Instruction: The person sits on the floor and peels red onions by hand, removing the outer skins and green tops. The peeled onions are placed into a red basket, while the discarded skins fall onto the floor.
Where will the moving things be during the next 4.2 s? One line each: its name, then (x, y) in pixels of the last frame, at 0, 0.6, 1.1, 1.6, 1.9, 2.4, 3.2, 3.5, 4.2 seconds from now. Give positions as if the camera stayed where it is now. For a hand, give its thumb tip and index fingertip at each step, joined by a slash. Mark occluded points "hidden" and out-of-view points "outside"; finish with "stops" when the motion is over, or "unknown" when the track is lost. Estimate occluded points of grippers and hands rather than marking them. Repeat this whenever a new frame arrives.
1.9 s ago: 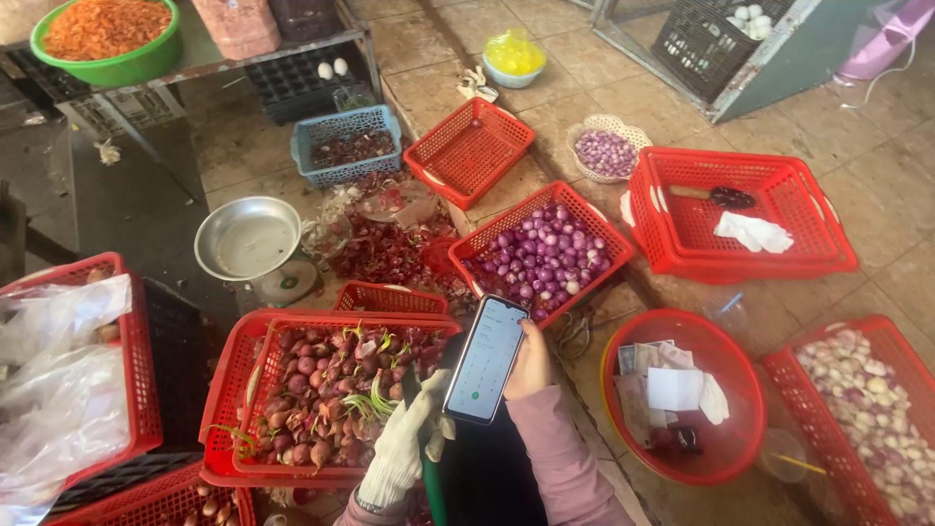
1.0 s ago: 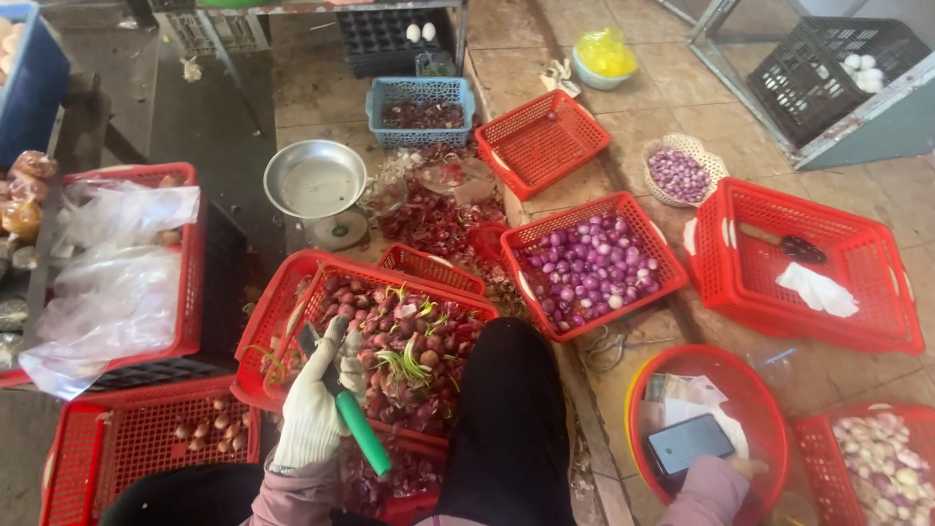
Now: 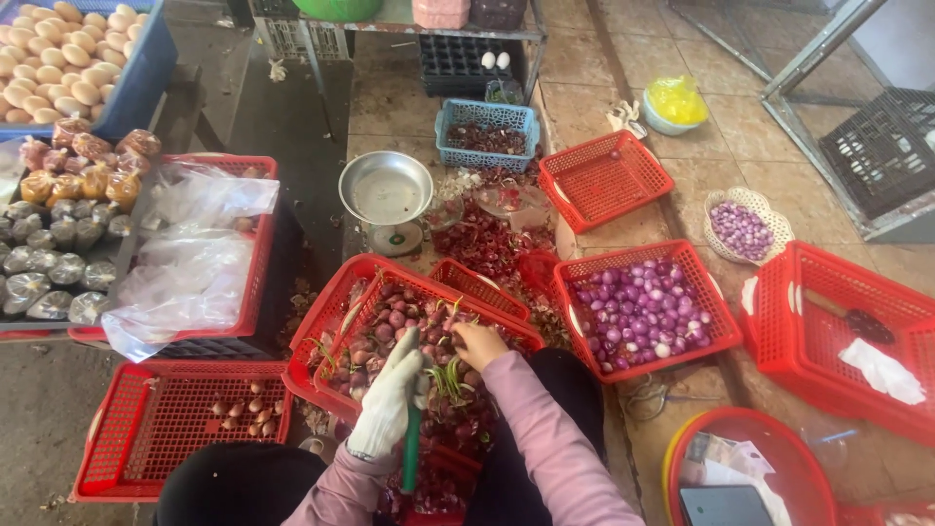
green-handled knife: (415, 413) (436, 384) (429, 411) (404, 402) (448, 384) (428, 412) (430, 394) (427, 419) (441, 386)
small red onion: (457, 340) (467, 348) (458, 350) (461, 359) (473, 356) (468, 350) (466, 349) (467, 347) (474, 350)
left hand: (418, 354)/(414, 329) (462, 379)/(453, 343) (447, 365)/(448, 347) (412, 349)/(404, 322) (458, 386)/(459, 347) (432, 366)/(436, 328) (461, 384)/(451, 340) (449, 373)/(446, 338) (460, 389)/(458, 346)
right hand: (456, 349)/(450, 333) (467, 362)/(470, 342) (462, 362)/(460, 338) (469, 357)/(462, 345) (472, 352)/(469, 340) (473, 352)/(467, 334) stops

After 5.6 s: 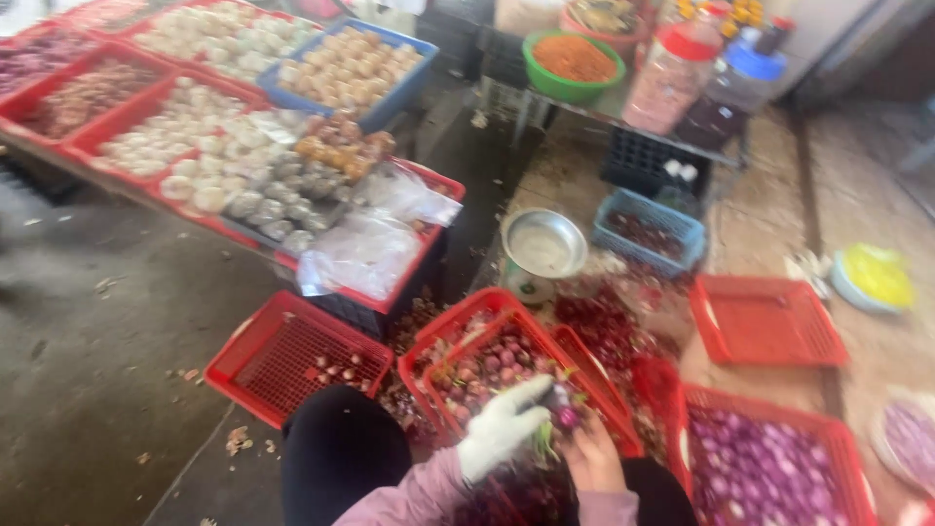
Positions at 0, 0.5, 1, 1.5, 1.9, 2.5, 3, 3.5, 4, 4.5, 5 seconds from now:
green-handled knife: (538, 402) (503, 446) (495, 444) (513, 457) (520, 455) (525, 461) (519, 452) (531, 424) (527, 435) (513, 448) (514, 457)
small red onion: (567, 416) (694, 441) hidden hidden hidden hidden hidden hidden hidden hidden hidden
small red onion: hidden hidden (520, 402) (556, 407) (560, 409) (554, 409) (553, 407) (560, 411) (558, 409) (561, 408) (548, 413)
left hand: (545, 414)/(546, 380) (535, 397)/(527, 363) (517, 386)/(506, 358) (557, 424)/(558, 388) (557, 437)/(562, 393) (551, 405)/(552, 423) (554, 413)/(558, 384) (553, 427)/(555, 393) (557, 439)/(557, 387) (549, 410)/(545, 374) (543, 406)/(544, 395)
right hand: (573, 429)/(574, 404) (705, 447)/(699, 431) (517, 411)/(520, 397) (559, 411)/(557, 390) (564, 412)/(564, 400) (559, 414)/(555, 397) (563, 410)/(557, 395) (562, 413)/(562, 402) (561, 414)/(560, 397) (564, 412)/(565, 397) (547, 419)/(548, 402)

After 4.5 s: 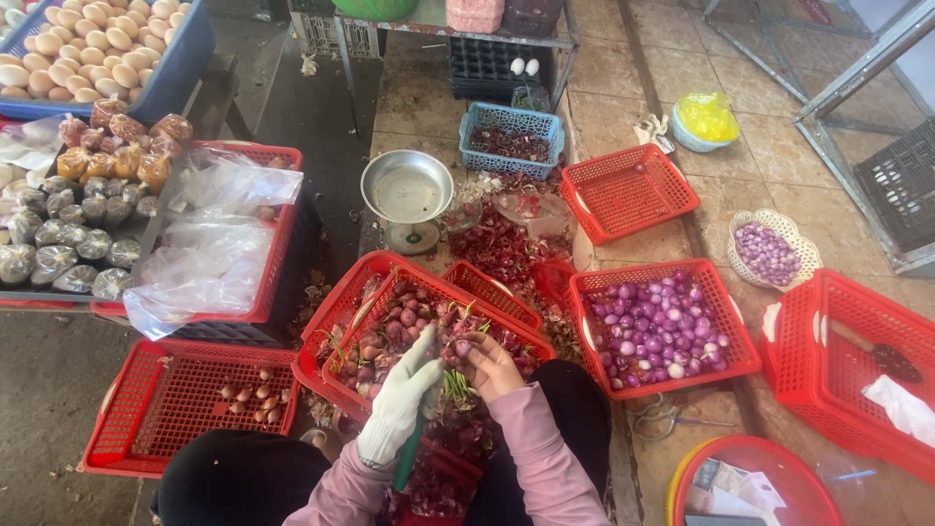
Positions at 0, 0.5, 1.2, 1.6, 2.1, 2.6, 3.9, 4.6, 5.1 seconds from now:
green-handled knife: (419, 412) (427, 417) (432, 398) (426, 421) (423, 419) (415, 422) (411, 427) (424, 438) (424, 445)
small red onion: (463, 348) (453, 357) (463, 352) (463, 351) (460, 347) (527, 320) hidden hidden hidden
left hand: (440, 362)/(432, 326) (439, 357)/(439, 346) (456, 380)/(450, 341) (446, 372)/(441, 329) (443, 367)/(426, 328) (423, 363)/(421, 339) (396, 387)/(383, 360) (446, 403)/(435, 357) (443, 407)/(427, 353)
right hand: (466, 350)/(465, 336) (453, 364)/(450, 348) (461, 358)/(461, 339) (463, 352)/(466, 342) (465, 351)/(461, 334) (535, 326)/(537, 310) (447, 349)/(438, 314) (450, 367)/(455, 347) (459, 360)/(452, 342)

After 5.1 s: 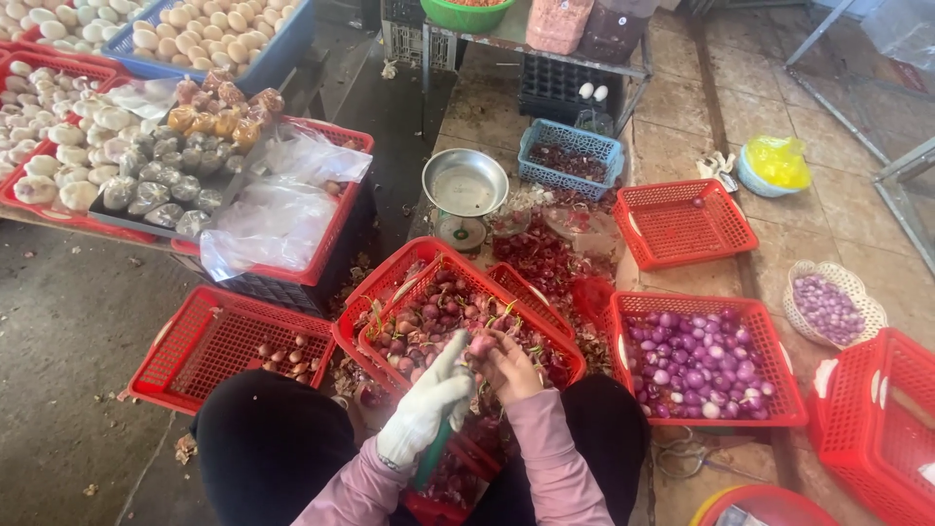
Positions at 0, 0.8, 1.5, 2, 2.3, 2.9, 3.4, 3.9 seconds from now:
green-handled knife: (446, 418) (467, 382) (457, 413) (465, 390) (453, 411) (446, 423) (431, 402) (442, 378)
left hand: (471, 382)/(461, 333) (477, 381)/(479, 350) (479, 376)/(471, 343) (481, 385)/(478, 346) (472, 372)/(466, 340) (472, 383)/(466, 335) (444, 349)/(434, 319) (459, 370)/(452, 330)
right hand: (489, 350)/(486, 332) (482, 360)/(466, 335) (477, 363)/(480, 341) (490, 355)/(490, 344) (484, 358)/(483, 341) (484, 356)/(478, 336) (481, 361)/(471, 340) (482, 356)/(473, 343)

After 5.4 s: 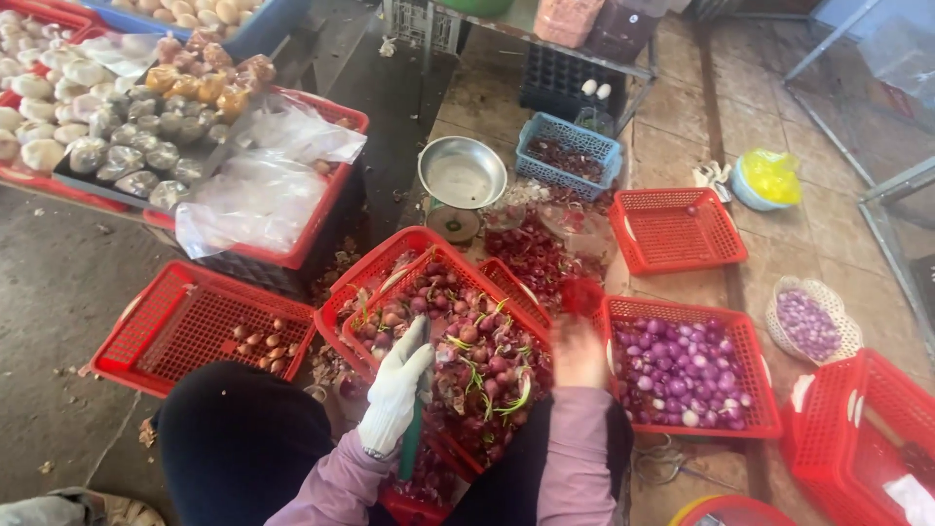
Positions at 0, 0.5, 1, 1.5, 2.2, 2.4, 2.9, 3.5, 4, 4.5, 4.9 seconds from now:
green-handled knife: (416, 402) (424, 404) (427, 406) (456, 373) (467, 354) (444, 353) (446, 378) (437, 394) (445, 404) (431, 393) (427, 397)
small red onion: hidden hidden (490, 326) (484, 347) (487, 338) (488, 336) (491, 330) (470, 332) (480, 339) (507, 333) hidden
left hand: (428, 348)/(419, 316) (440, 353)/(432, 323) (448, 362)/(440, 325) (468, 375)/(463, 340) (471, 360)/(467, 350) (458, 350)/(454, 343) (470, 360)/(475, 333) (448, 340)/(452, 337) (471, 360)/(472, 326) (439, 337)/(427, 309) (438, 341)/(418, 310)
right hand: (564, 331)/(567, 318) (491, 325)/(486, 326) (491, 326)/(491, 321) (485, 352)/(479, 342) (483, 334)/(479, 322) (482, 336)/(481, 326) (489, 334)/(487, 323) (474, 337)/(468, 315) (479, 345)/(482, 326) (521, 340)/(520, 317) (483, 364)/(490, 348)

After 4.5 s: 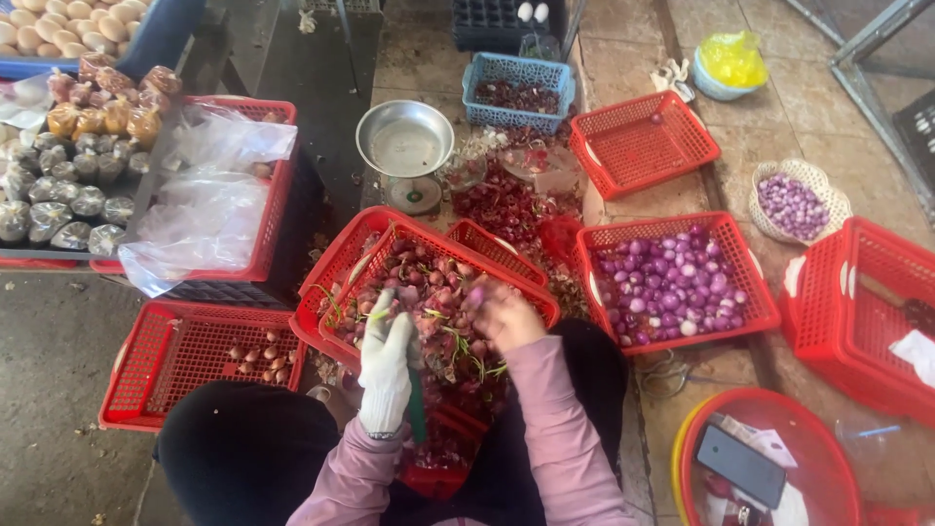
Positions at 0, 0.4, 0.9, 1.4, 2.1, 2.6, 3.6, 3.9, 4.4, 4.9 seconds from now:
green-handled knife: (413, 377) (410, 381) (439, 373) (426, 384) (431, 389) (418, 386) (422, 387) (429, 349) (430, 351) (411, 386)
small red onion: hidden (482, 318) (466, 311) (460, 302) (446, 316) (450, 313) (446, 312) (453, 311) (450, 311) (446, 312)
left hand: (407, 320)/(390, 294) (407, 324)/(383, 297) (457, 349)/(447, 307) (433, 334)/(425, 298) (441, 333)/(440, 319) (437, 338)/(413, 296) (425, 331)/(417, 302) (445, 347)/(437, 309) (447, 348)/(435, 308) (417, 329)/(408, 301)
right hand: (491, 303)/(486, 279) (469, 332)/(473, 314) (461, 327)/(458, 301) (464, 310)/(458, 289) (448, 330)/(444, 304) (455, 315)/(449, 300) (452, 321)/(455, 295) (453, 321)/(455, 298) (453, 319)/(455, 300) (452, 315)/(447, 298)

